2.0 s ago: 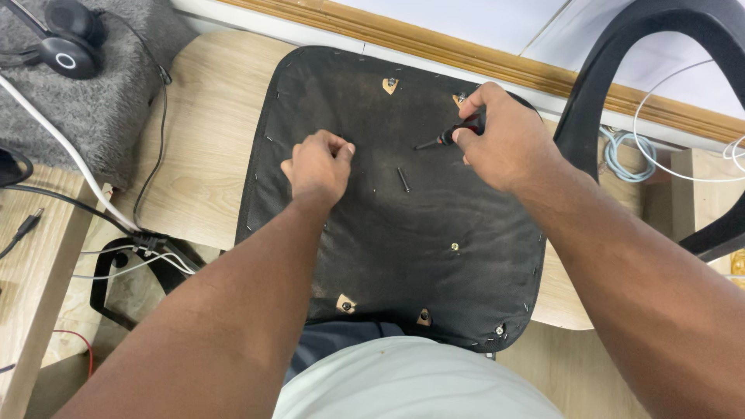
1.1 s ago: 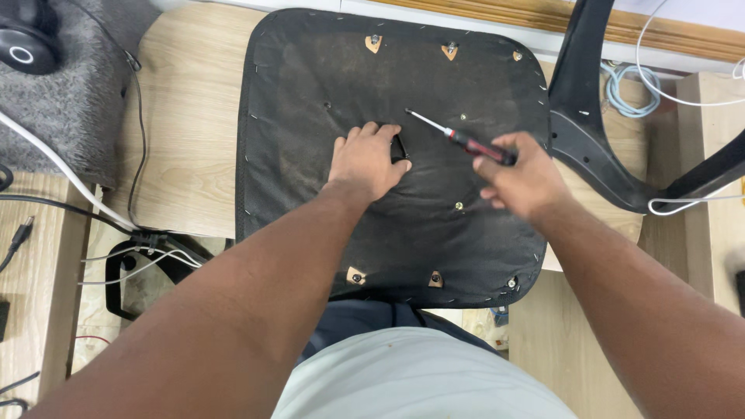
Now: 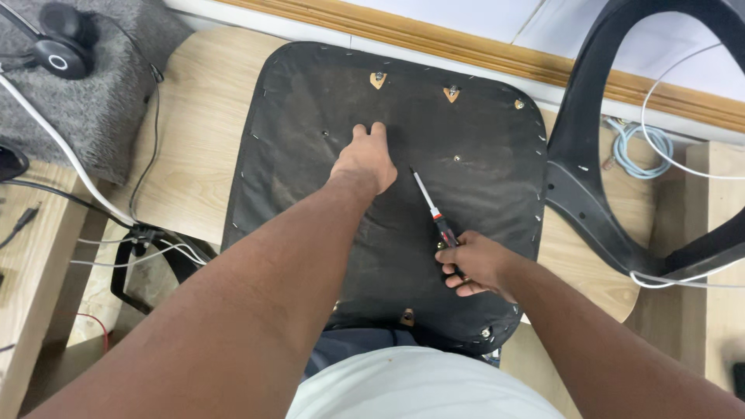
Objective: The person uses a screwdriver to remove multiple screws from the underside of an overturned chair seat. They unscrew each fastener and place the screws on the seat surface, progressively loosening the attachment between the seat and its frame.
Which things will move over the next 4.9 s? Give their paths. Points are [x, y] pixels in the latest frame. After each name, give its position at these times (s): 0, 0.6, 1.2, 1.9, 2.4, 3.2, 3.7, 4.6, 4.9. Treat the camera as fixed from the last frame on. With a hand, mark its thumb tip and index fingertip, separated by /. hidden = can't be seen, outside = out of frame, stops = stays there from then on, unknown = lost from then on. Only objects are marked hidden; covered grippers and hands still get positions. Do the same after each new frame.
red and black screwdriver: [441, 225] [449, 222] [448, 215] [447, 217] [444, 214] [445, 225] [444, 241] [446, 255] [446, 255]
long dark screw: hidden hidden hidden [433, 215] [429, 217] [422, 220] [415, 229] [481, 186] [494, 194]
left hand: [375, 172]/[370, 147] [422, 213]/[412, 193] [431, 226]/[422, 212] [428, 219]/[423, 207] [416, 221]/[415, 209] [421, 229]/[415, 218] [417, 237]/[413, 227] [475, 184]/[478, 188] [482, 185]/[489, 186]
right hand: [438, 254]/[445, 257] [461, 249]/[458, 254] [463, 248]/[463, 251] [457, 250]/[461, 253] [456, 248]/[461, 251] [450, 249]/[459, 263] [439, 262]/[452, 277] [470, 199]/[483, 176] [480, 206]/[481, 185]

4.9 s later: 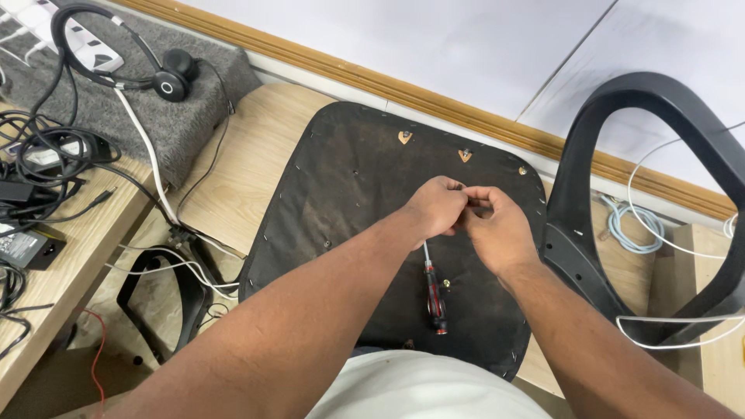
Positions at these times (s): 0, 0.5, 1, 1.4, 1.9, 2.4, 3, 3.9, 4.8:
long dark screw: [470, 199] hidden hidden hidden [485, 225] [462, 224] [467, 208] [440, 226] [457, 196]
left hand: [464, 197]/[471, 202] [477, 210]/[475, 228] [464, 213]/[458, 199] [466, 207]/[485, 221] [479, 214]/[489, 225] [446, 224]/[454, 232] [401, 238]/[397, 197] [375, 242]/[386, 193] [372, 248]/[385, 196]
right hand: [459, 210]/[463, 196] [463, 224]/[474, 200] [453, 239]/[463, 214] [463, 233]/[469, 221] [485, 227]/[489, 226] [472, 233]/[475, 224] [475, 208]/[479, 202] [443, 233]/[445, 227] [471, 198]/[471, 193]

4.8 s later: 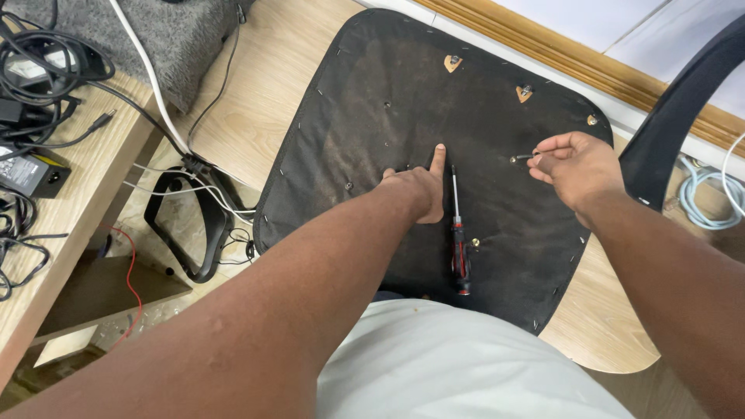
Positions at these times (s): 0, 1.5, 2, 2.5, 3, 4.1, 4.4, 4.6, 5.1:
red and black screwdriver: [459, 233] [459, 233] [463, 235] [505, 182] [594, 118] [585, 116] [592, 111] [598, 107] [594, 114]
left hand: [413, 209]/[431, 147] [414, 210]/[434, 148] [441, 210]/[454, 154] [463, 175]/[458, 130] [511, 175]/[525, 141] [532, 158]/[526, 160] [526, 150]/[522, 148] [525, 149]/[518, 146] [528, 153]/[512, 150]
right hand: [537, 158]/[538, 151] [520, 159]/[532, 144] [455, 266]/[490, 253] [521, 194]/[528, 190] [639, 93]/[660, 85] [627, 90]/[661, 76] [627, 95]/[661, 80] [640, 84]/[676, 66] [636, 91]/[671, 75]

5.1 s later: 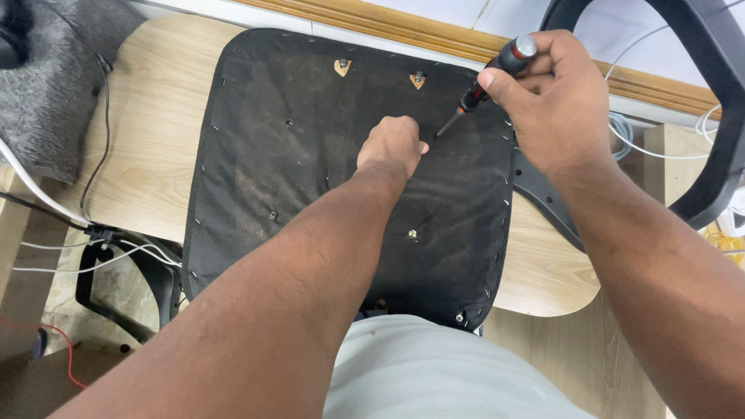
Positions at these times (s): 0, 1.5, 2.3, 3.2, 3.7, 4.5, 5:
red and black screwdriver: [480, 91] [484, 87] [477, 87] [494, 112] [508, 122] [505, 121] [505, 117]
long dark screw: hidden [436, 136] [440, 138] [429, 153] [428, 144] hidden hidden
left hand: [425, 146]/[411, 145] [443, 145]/[438, 142] [441, 148]/[437, 144] [431, 163]/[426, 140] [416, 162]/[415, 150] [422, 141]/[427, 131] [423, 149]/[432, 140]
right hand: [489, 76]/[513, 57] [488, 78]/[510, 54] [484, 84]/[491, 34] [511, 84]/[527, 67] [542, 102]/[557, 87] [537, 101]/[552, 87] [530, 95]/[550, 79]

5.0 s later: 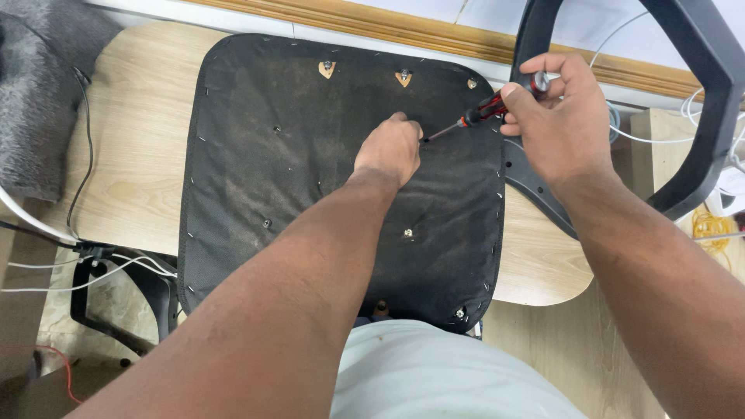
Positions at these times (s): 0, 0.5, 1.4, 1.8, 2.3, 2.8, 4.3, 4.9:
red and black screwdriver: [484, 109] [482, 102] [476, 100] [466, 96] [467, 94] [468, 92] [451, 112] [444, 101]
left hand: [408, 145]/[417, 136] [426, 148]/[421, 149] [423, 149]/[428, 141] [427, 148]/[422, 137] [425, 148]/[424, 139] [435, 148]/[424, 136] [425, 153]/[421, 145] [425, 150]/[418, 145]
right hand: [507, 86]/[525, 70] [502, 78]/[526, 54] [477, 83]/[501, 49] [469, 81]/[489, 51] [473, 81]/[494, 53] [463, 77]/[492, 44] [451, 114]/[478, 89] [445, 107]/[439, 61]

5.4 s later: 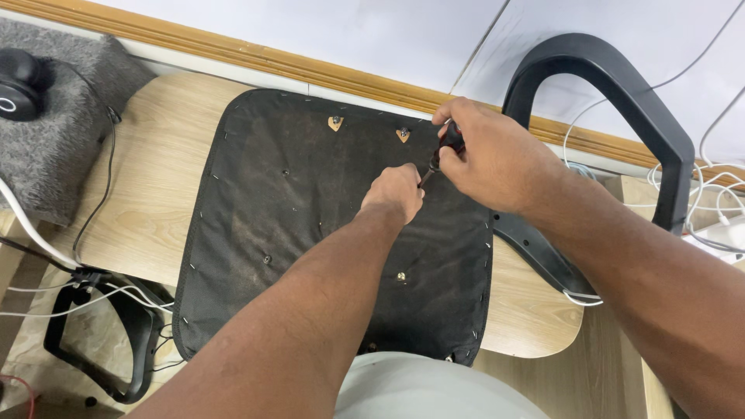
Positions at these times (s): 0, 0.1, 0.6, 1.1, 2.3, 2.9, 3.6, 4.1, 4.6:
red and black screwdriver: [442, 151] [442, 155] [443, 154] [438, 156] [446, 153] [440, 161] [440, 160] [447, 163] [452, 167]
left hand: [421, 193]/[414, 185] [421, 193]/[414, 186] [420, 192]/[414, 185] [416, 204]/[409, 187] [393, 225]/[405, 191] stops
right hand: [445, 152]/[446, 118] [439, 152]/[451, 125] [443, 159]/[451, 134] [443, 160]/[442, 131] [442, 164]/[458, 129] [435, 156]/[459, 141] [442, 169]/[445, 152] [454, 171]/[467, 159] [450, 174]/[461, 164]

